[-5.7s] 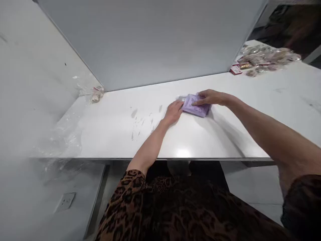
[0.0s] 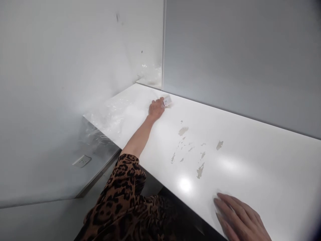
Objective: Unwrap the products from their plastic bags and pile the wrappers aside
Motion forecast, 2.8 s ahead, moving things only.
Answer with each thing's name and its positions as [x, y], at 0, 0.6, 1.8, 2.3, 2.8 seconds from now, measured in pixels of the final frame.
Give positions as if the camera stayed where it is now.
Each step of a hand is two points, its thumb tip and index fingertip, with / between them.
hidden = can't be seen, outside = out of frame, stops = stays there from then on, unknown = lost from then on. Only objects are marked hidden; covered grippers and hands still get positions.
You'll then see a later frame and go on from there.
small red and white box: [167, 101] [254, 159] [281, 161] [291, 167] [274, 159]
clear plastic bag: [167, 101] [256, 159] [284, 159] outside [276, 169]
crinkled clear plastic snack bag: hidden [215, 156] [228, 159] stops
left hand: [163, 107]/[163, 100] [234, 164]/[241, 150] [265, 165]/[258, 155] [257, 151]/[271, 155] [266, 146]/[262, 132]
right hand: [226, 224]/[214, 201] [252, 197]/[253, 181] [293, 177]/[292, 175] outside/[312, 161] [293, 168]/[297, 164]

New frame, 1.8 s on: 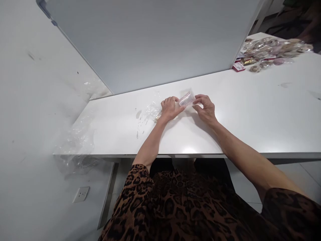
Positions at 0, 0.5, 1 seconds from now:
clear plastic bag: [187, 98] [199, 98] [185, 105]
left hand: [184, 107]/[179, 103] [175, 102]/[181, 100] [175, 96]/[170, 90]
right hand: [191, 104]/[194, 103] [201, 80]/[193, 91] [187, 100]/[190, 97]

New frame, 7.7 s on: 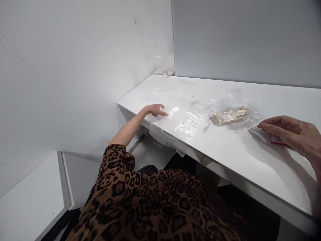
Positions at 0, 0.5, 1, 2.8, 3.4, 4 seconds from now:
small red and white box: [280, 139] [279, 138] [283, 138] [285, 133] stops
gold snack stick packs: [230, 117] [230, 117] [230, 117] [230, 117] [223, 111] [233, 109]
clear plastic bag: [181, 122] [174, 97] [162, 99] stops
crinkled clear plastic snack bag: [232, 112] [232, 112] [232, 112] [250, 114] [230, 116] [227, 116]
left hand: [168, 115]/[163, 110] [162, 75]/[157, 78] [147, 96]/[138, 91] [236, 93]/[226, 92] [198, 90]/[200, 89] [205, 85]/[209, 88]
right hand: [255, 127]/[260, 125] [258, 126]/[261, 125] [257, 124]/[260, 123] [284, 101]/[293, 108] [276, 113]/[287, 110] [236, 104]/[253, 89]

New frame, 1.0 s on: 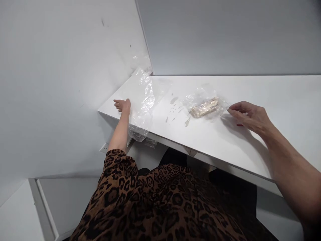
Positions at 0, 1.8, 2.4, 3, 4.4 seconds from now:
gold snack stick packs: [205, 108] [205, 108] [200, 104] [207, 101] hidden
crinkled clear plastic snack bag: [205, 104] [221, 104] [206, 108] [204, 109] [235, 83]
left hand: [128, 100]/[117, 96] [206, 87]/[199, 87] [175, 87]/[177, 87] [180, 83]/[185, 85] unknown
right hand: [227, 112]/[229, 111] [243, 89]/[250, 94] [239, 100]/[246, 96] [208, 96]/[220, 81] [265, 67]/[255, 72]

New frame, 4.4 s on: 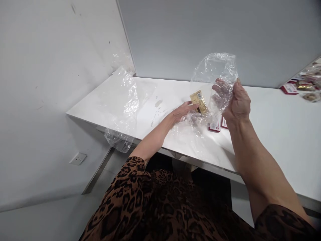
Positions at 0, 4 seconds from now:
crinkled clear plastic snack bag: [213, 90] [166, 99]
right hand: [235, 79]/[228, 82] [195, 109]/[190, 108]

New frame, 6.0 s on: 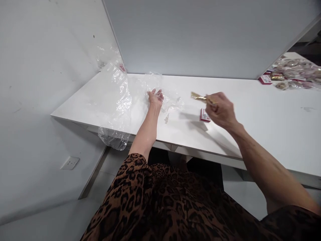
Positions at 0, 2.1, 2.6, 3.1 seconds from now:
gold snack stick packs: [205, 99] [215, 116] stops
clear plastic bag: [117, 102] hidden [175, 113] [163, 107]
crinkled clear plastic snack bag: [160, 97] hidden [177, 119] [164, 111]
large clear plastic wrapper: [113, 133] hidden [176, 113] [163, 108]
left hand: [147, 92]/[154, 88] [186, 124]/[177, 102] [173, 113]/[175, 114] [175, 117]/[169, 105]

